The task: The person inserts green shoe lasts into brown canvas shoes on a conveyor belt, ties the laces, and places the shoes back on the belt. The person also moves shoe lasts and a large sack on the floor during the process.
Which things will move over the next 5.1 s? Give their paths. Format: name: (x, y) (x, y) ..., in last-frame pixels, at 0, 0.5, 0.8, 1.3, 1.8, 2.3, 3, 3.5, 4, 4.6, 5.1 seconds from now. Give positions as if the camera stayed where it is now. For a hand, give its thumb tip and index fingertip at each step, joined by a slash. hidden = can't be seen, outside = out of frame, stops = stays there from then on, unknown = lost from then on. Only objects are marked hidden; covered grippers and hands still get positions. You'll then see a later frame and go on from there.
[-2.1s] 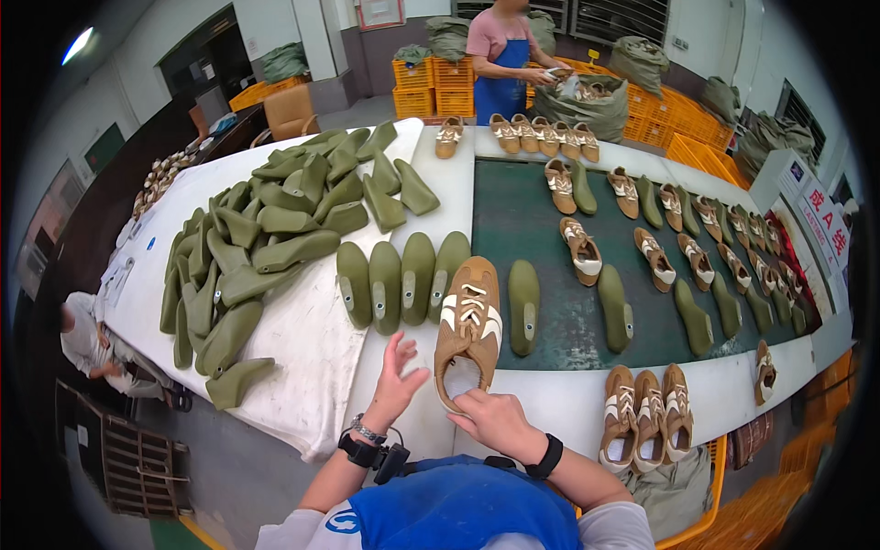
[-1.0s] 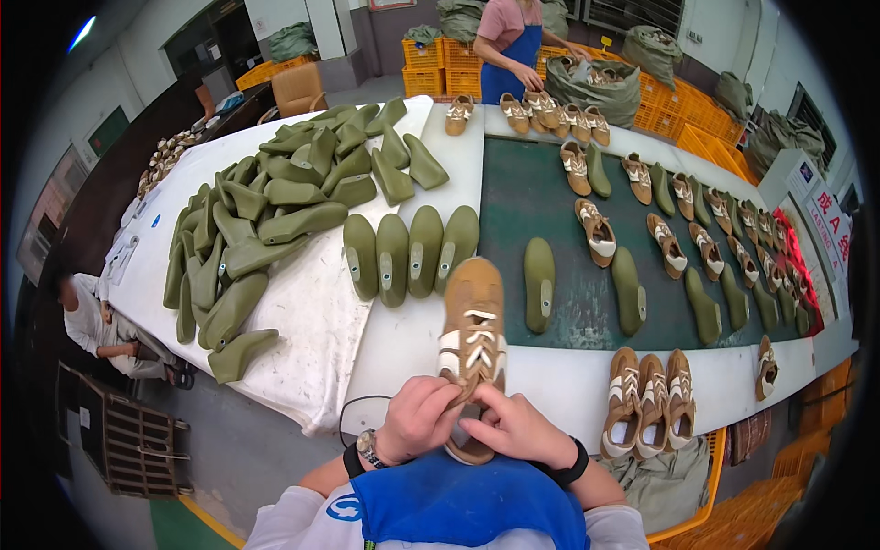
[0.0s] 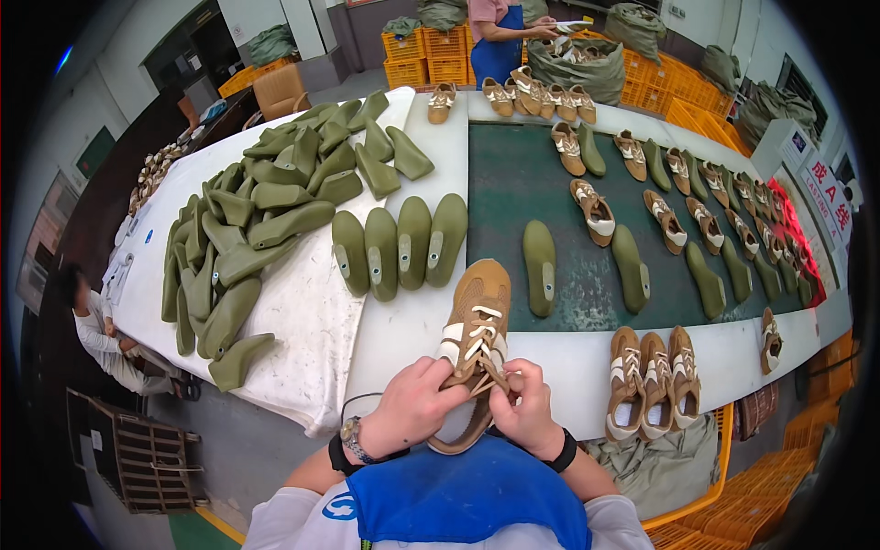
brown sneaker with white stripes: (472, 351) (444, 330) (487, 277) (507, 191) stops
green shoe last: (252, 261) (252, 261) (252, 261) (252, 261) (252, 261) (252, 261) (421, 341) (409, 339) (411, 332) (400, 321) (391, 319)
green shoe last: (239, 359) (239, 359) (239, 359) (239, 359) (239, 359) (239, 359) (239, 359) (250, 322) (266, 333) (370, 155) (402, 164)
green shoe last: (230, 316) (230, 316) (230, 316) (230, 316) (230, 316) (230, 316) (230, 316) (230, 316) (230, 316) (230, 316) (276, 279)
left hand: (443, 399)/(463, 392) (438, 344)/(439, 309) (430, 351)/(426, 323) (397, 365)/(395, 353) (308, 375)/(293, 356) (278, 349)/(267, 335) (408, 308)/(405, 294) (263, 359)/(238, 327) (265, 356)/(260, 336) (371, 166)/(367, 171) (278, 291)/(266, 288)
right hand: (491, 389)/(505, 364) (456, 409)/(456, 383) (495, 319)/(495, 304) (516, 240)/(514, 216) (507, 346)/(502, 325) (511, 374)/(507, 354) (428, 367)/(435, 329) (435, 365)/(440, 338) stops

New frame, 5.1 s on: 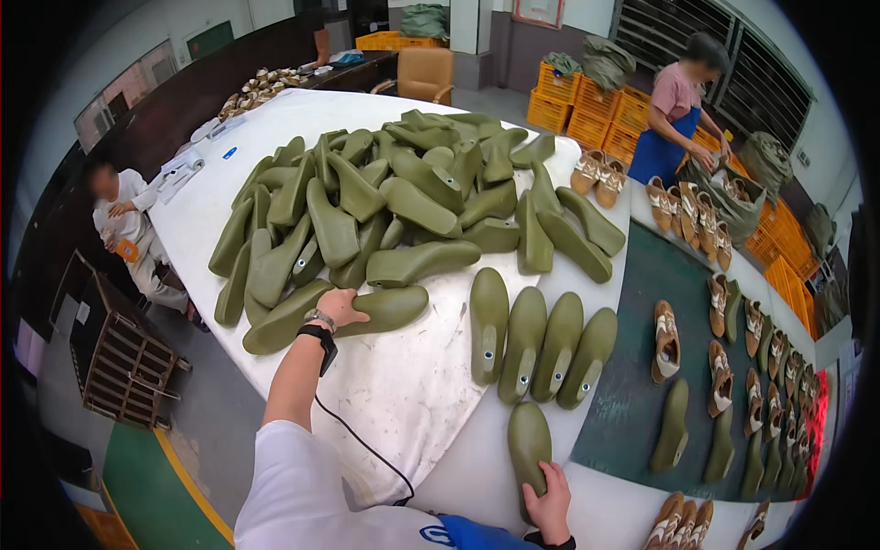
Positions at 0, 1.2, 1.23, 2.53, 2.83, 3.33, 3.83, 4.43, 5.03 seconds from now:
green shoe last: (531, 454) (538, 471) (538, 471) (546, 468) (547, 467) (550, 458) (555, 432) (560, 452) (563, 441)
green shoe last: (377, 311) (509, 445) stops
green shoe last: (285, 319) (301, 311) (302, 311) (375, 422) (413, 409) (476, 436) stops
green shoe last: (357, 257) (357, 257) (357, 257) (357, 257) (357, 257) (357, 257) (364, 256) (408, 342) (528, 161)
left hand: (368, 319)/(352, 304) (297, 325)/(282, 312) (289, 332)/(273, 322) (358, 434)/(345, 405) (421, 431)/(412, 396) (371, 295)/(350, 284) (362, 299)/(335, 279) (364, 375)/(391, 372) (413, 210)/(393, 188)
right hand: (525, 488)/(543, 466) (492, 487)/(520, 462) (492, 487)/(520, 462) (492, 478)/(519, 459) (491, 479)/(518, 459) (500, 485)/(525, 466) (501, 484)/(525, 463) (497, 478)/(519, 459) (494, 480)/(519, 461)

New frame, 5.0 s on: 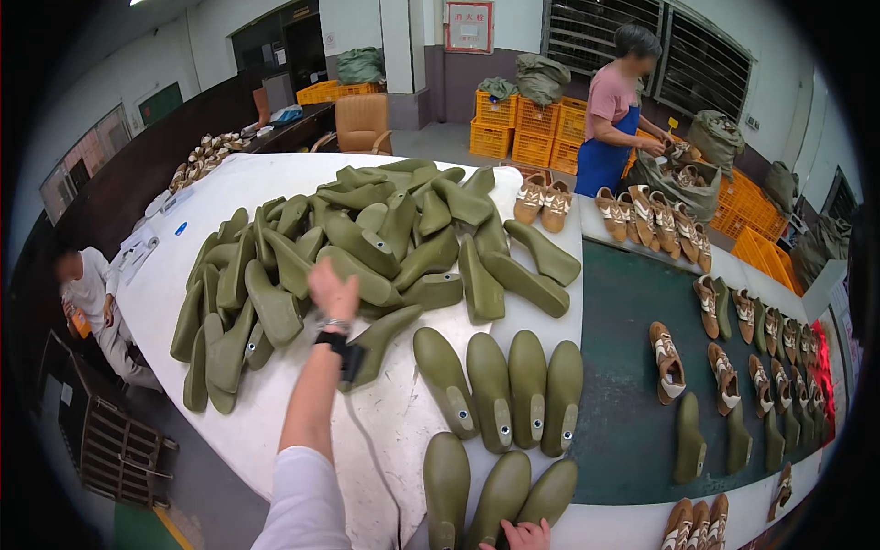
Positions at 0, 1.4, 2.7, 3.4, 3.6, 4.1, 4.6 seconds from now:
green shoe last: (545, 506) (545, 496) hidden outside outside outside (672, 473)
green shoe last: (260, 344) (260, 344) (405, 510) outside outside outside outside
left hand: (351, 278)/(326, 259) (308, 316)/(297, 299) (414, 532)/(397, 505) outside outside/(437, 538) outside (454, 488)/(438, 439)
right hand: (483, 545)/(506, 524) (488, 541)/(508, 519) outside/(531, 535) outside outside outside (671, 490)/(680, 466)

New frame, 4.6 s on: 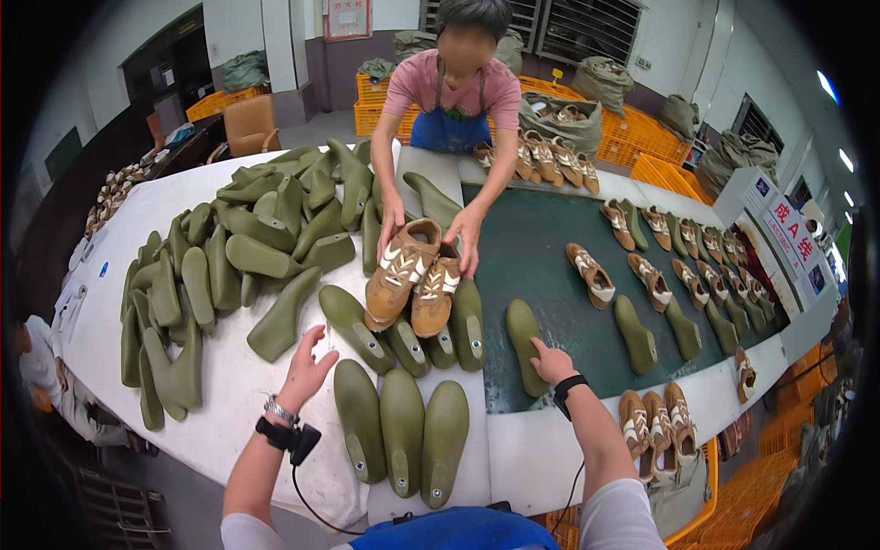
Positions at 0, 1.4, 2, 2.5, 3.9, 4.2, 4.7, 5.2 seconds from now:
green shoe last: (527, 346) hidden (566, 339) (566, 339) (576, 331) hidden hidden hidden
green shoe last: (443, 443) (443, 443) (443, 443) (443, 443) (463, 429) stops
bunch of brown sneakers: (414, 278) (358, 492) (580, 527) (630, 461) (611, 439) stops
left hand: (334, 356)/(319, 328) (385, 532)/(359, 488) outside/(542, 488) (614, 418)/(642, 410) (460, 470)/(450, 449) (471, 461)/(465, 439) (472, 453)/(467, 434) (470, 453)/(467, 432)
right hand: (532, 361)/(534, 341) (435, 525)/(417, 469) (635, 454)/(623, 427) (639, 497)/(655, 458) (569, 360)/(561, 344) (589, 354)/(579, 339) (589, 351)/(579, 332) (610, 347)/(603, 337)

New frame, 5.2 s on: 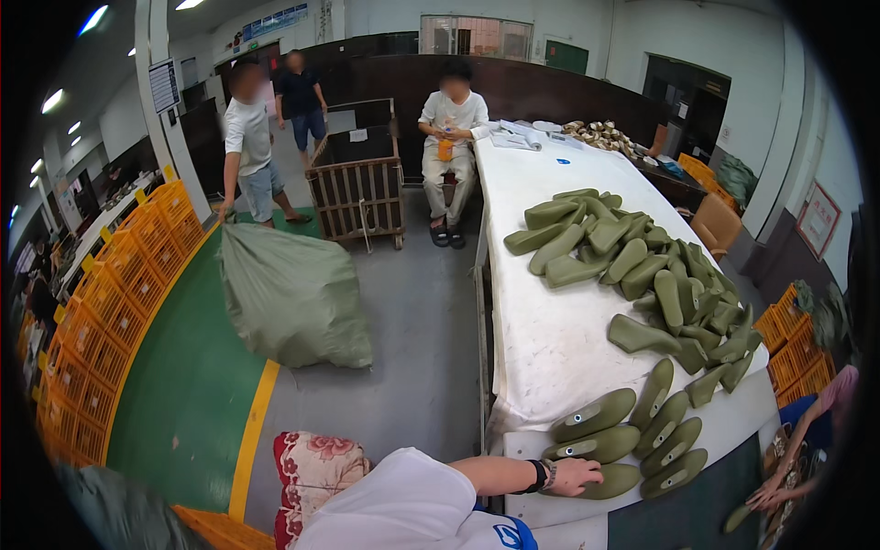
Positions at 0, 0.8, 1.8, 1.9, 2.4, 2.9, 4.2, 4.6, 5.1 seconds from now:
green shoe last: (600, 481) (601, 481) (593, 482) (591, 482) (584, 500) (582, 503) (592, 520) (593, 520) (551, 525)
left hand: (579, 488)/(598, 481) (579, 489)/(598, 481) (568, 487)/(589, 473) (569, 488)/(591, 468) (551, 511)/(584, 484) (545, 499)/(592, 479) (566, 458)/(591, 441) (573, 528)/(593, 526) (608, 539)/(621, 531)

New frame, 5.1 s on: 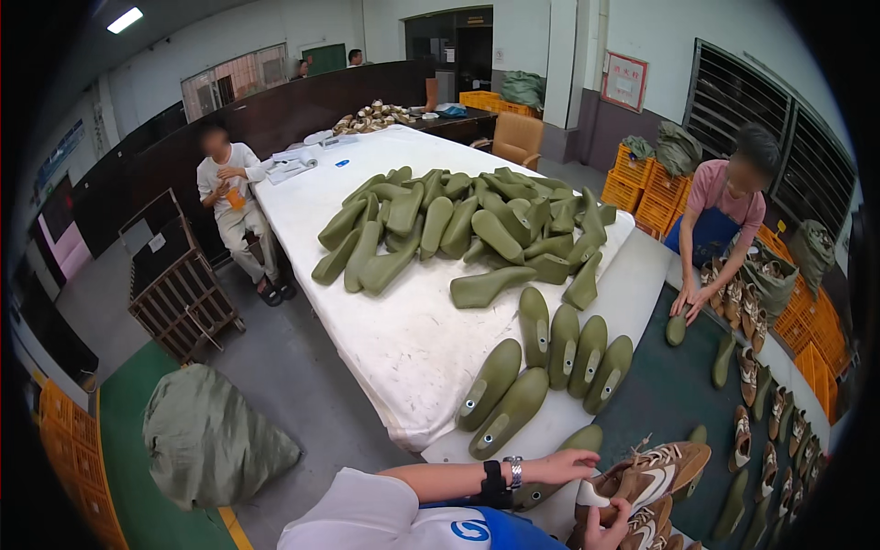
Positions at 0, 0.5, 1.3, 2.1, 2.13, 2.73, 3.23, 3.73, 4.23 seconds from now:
brown sneaker with white stripes: (646, 478) (605, 456) (599, 462) (603, 471) (603, 472) (633, 446) (700, 436) (703, 424) (703, 424)
left hand: (588, 476)/(596, 458) (575, 465)/(590, 440) (574, 466)/(582, 453) (568, 487)/(587, 490) (567, 489)/(585, 495) (601, 463)/(622, 437) (540, 483)/(547, 459) (547, 469)/(555, 441) (499, 413)/(494, 393)
right hand: (593, 513)/(608, 502) (573, 519)/(582, 497) (590, 493)/(603, 473) (599, 502)/(625, 486) (603, 502)/(632, 487) (610, 506)/(621, 490) (690, 452)/(698, 444) (687, 460)/(688, 447) (545, 474)/(539, 455)

